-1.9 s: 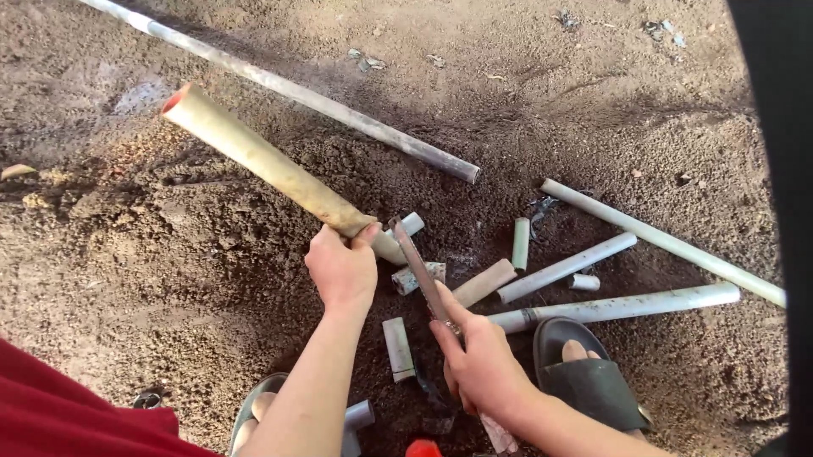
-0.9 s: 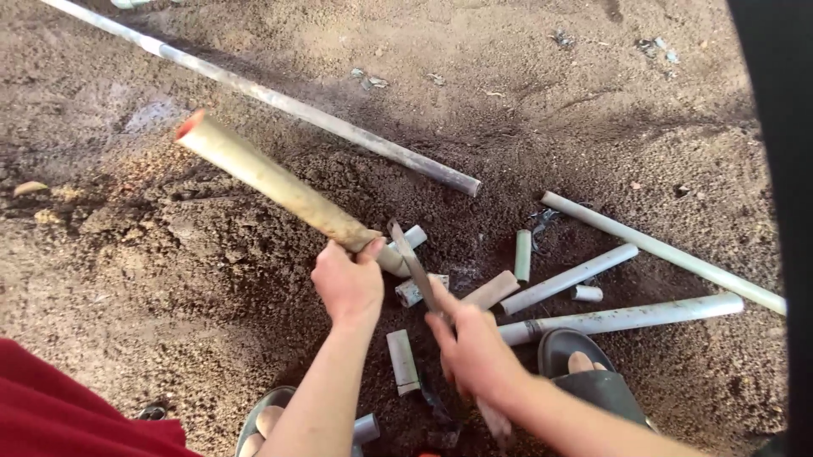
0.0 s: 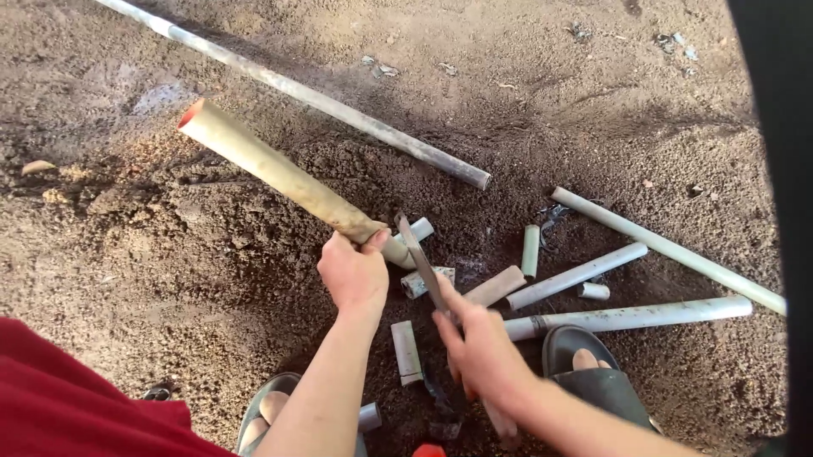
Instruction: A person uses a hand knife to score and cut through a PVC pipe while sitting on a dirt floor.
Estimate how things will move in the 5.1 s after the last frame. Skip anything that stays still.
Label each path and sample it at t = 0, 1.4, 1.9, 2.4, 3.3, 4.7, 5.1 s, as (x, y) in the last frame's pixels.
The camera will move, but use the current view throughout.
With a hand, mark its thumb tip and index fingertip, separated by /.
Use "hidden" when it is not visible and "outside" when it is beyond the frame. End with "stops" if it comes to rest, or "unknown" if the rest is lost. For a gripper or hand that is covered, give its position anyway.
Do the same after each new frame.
hand knife with wrapped handle: (451, 320) (446, 306) stops
right hand: (440, 321)/(431, 267) (439, 310)/(428, 266) (440, 307)/(429, 265) (442, 308)/(430, 264) (441, 303)/(431, 261) stops

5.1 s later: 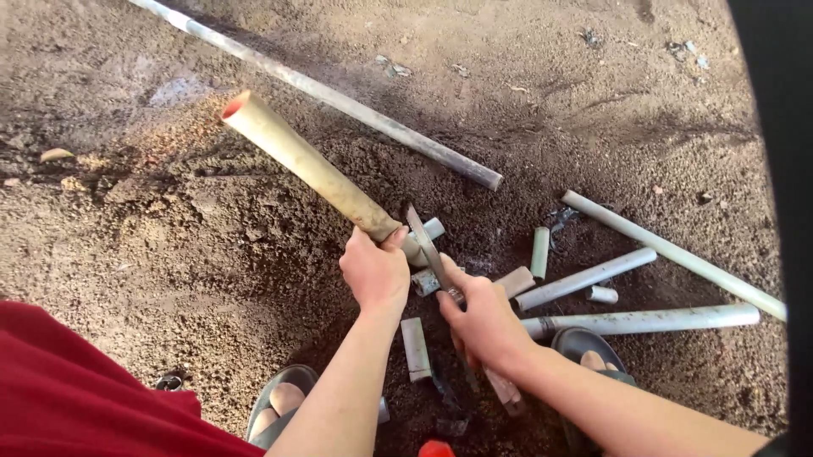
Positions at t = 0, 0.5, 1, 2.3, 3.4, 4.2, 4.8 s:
beige PVC pipe with red interior: (327, 180) (324, 181) (318, 189) (317, 182) (312, 178) (317, 176) (308, 184)
hand knife with wrapped handle: (459, 302) (458, 300) (456, 300) (455, 300) (463, 318) (467, 308) (468, 325)
right hand: (444, 300)/(438, 260) (448, 301)/(438, 257) (445, 298)/(429, 255) (444, 298)/(432, 258) (450, 317)/(440, 276) (450, 301)/(445, 266) (454, 323)/(442, 283)

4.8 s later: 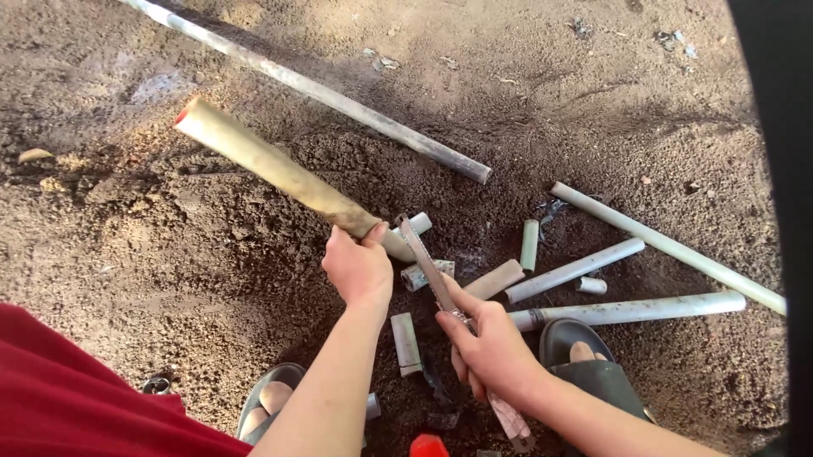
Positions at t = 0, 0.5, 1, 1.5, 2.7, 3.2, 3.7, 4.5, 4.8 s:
beige PVC pipe with red interior: (296, 182) (297, 179) (296, 179) (209, 156) (296, 53) (317, 146) (360, 125) (395, 130) (397, 132)
hand knife with wrapped handle: (460, 322) (459, 319) (454, 313) (513, 255) (532, 286) (527, 289) (518, 307) (509, 327) (507, 330)
left hand: (379, 225)/(365, 233) (377, 224)/(365, 235) (377, 224)/(364, 231) (323, 169)/(295, 181) (311, 57)/(327, 27) (390, 206)/(378, 207) (407, 207)/(393, 207) (422, 229)/(416, 225) (411, 233)/(425, 226)
right hand: (446, 321)/(434, 281) (446, 318)/(428, 272) (448, 314)/(431, 268) (505, 265)/(494, 204) (520, 295)/(514, 245) (514, 298)/(510, 245) (508, 315)/(501, 254) (493, 320)/(479, 286) (495, 323)/(475, 289)

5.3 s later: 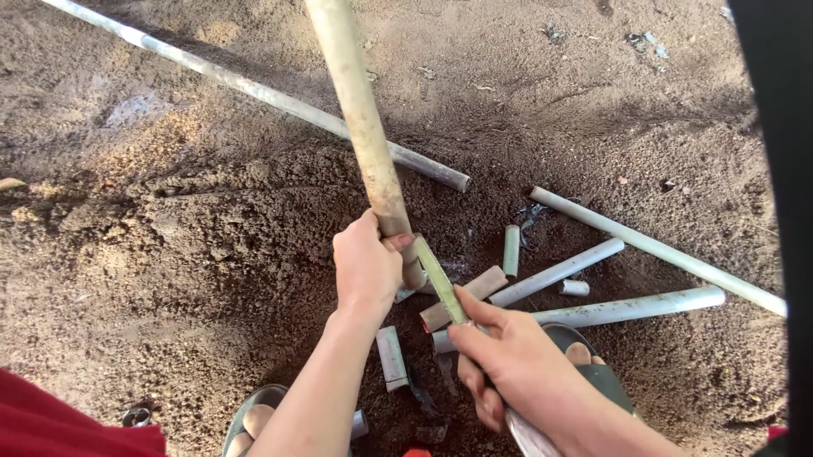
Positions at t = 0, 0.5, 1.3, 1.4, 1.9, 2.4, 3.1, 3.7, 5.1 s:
beige PVC pipe with red interior: (368, 142) (386, 137) (386, 129) (389, 127) (349, 133) (269, 145) (264, 116) (334, 132) (395, 130)
hand knife with wrapped handle: (471, 335) (469, 330) (476, 323) (474, 323) (480, 330) (504, 311) (527, 315) (506, 336) (484, 331)
left hand: (395, 243)/(403, 236) (406, 240)/(403, 229) (407, 237)/(408, 224) (409, 237)/(407, 223) (394, 237)/(398, 231) (389, 203)/(388, 193) (344, 141)/(353, 113) (395, 212)/(391, 206) (406, 235)/(410, 216)
right hand: (453, 333)/(450, 300) (455, 329)/(441, 288) (457, 319)/(450, 287) (456, 323)/(447, 285) (462, 330)/(456, 291) (480, 295)/(484, 254) (509, 292)/(511, 250) (490, 320)/(491, 282) (462, 315)/(458, 282)

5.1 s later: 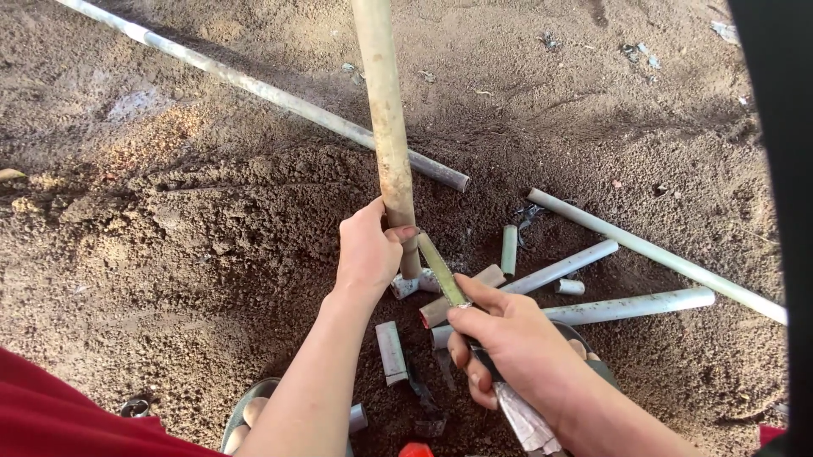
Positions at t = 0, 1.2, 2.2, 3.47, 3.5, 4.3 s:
hand knife with wrapped handle: (476, 330) (467, 311) (461, 320) (457, 317) (458, 319) (464, 322)
right hand: (455, 315)/(451, 282) (444, 292)/(435, 269) (442, 308)/(424, 289) (443, 310)/(433, 273) (444, 311)/(433, 273) (449, 318)/(433, 285)

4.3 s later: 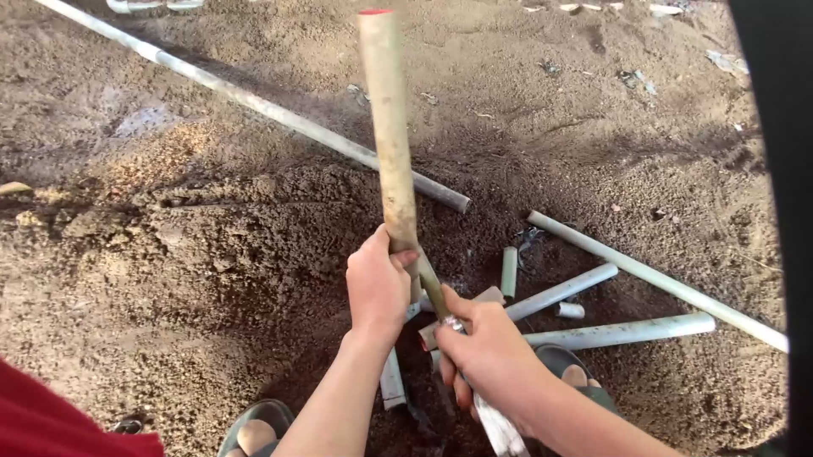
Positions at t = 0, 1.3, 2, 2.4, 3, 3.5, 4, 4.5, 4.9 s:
beige PVC pipe with red interior: (394, 155) (362, 159) (353, 182) (300, 146) (385, 163) (460, 152) (506, 131) (423, 97) (442, 54)
hand knife with wrapped handle: (462, 340) (460, 343) (443, 342) (467, 333) (561, 253) (595, 263) (626, 239) (531, 232) (509, 233)
left hand: (394, 259)/(413, 241) (385, 257)/(394, 246) (369, 267)/(381, 255) (374, 222)/(367, 226) (406, 161)/(426, 174) (467, 156)/(486, 170) (511, 133)/(514, 138) (492, 124)/(486, 124) (497, 167)/(481, 105)
right hand: (447, 336)/(431, 302) (439, 331)/(433, 296) (426, 338)/(426, 299) (451, 327)/(446, 286) (533, 219)/(512, 236) (580, 203)/(557, 237) (605, 157)/(587, 207) (517, 162)/(503, 192) (500, 161)/(473, 171)

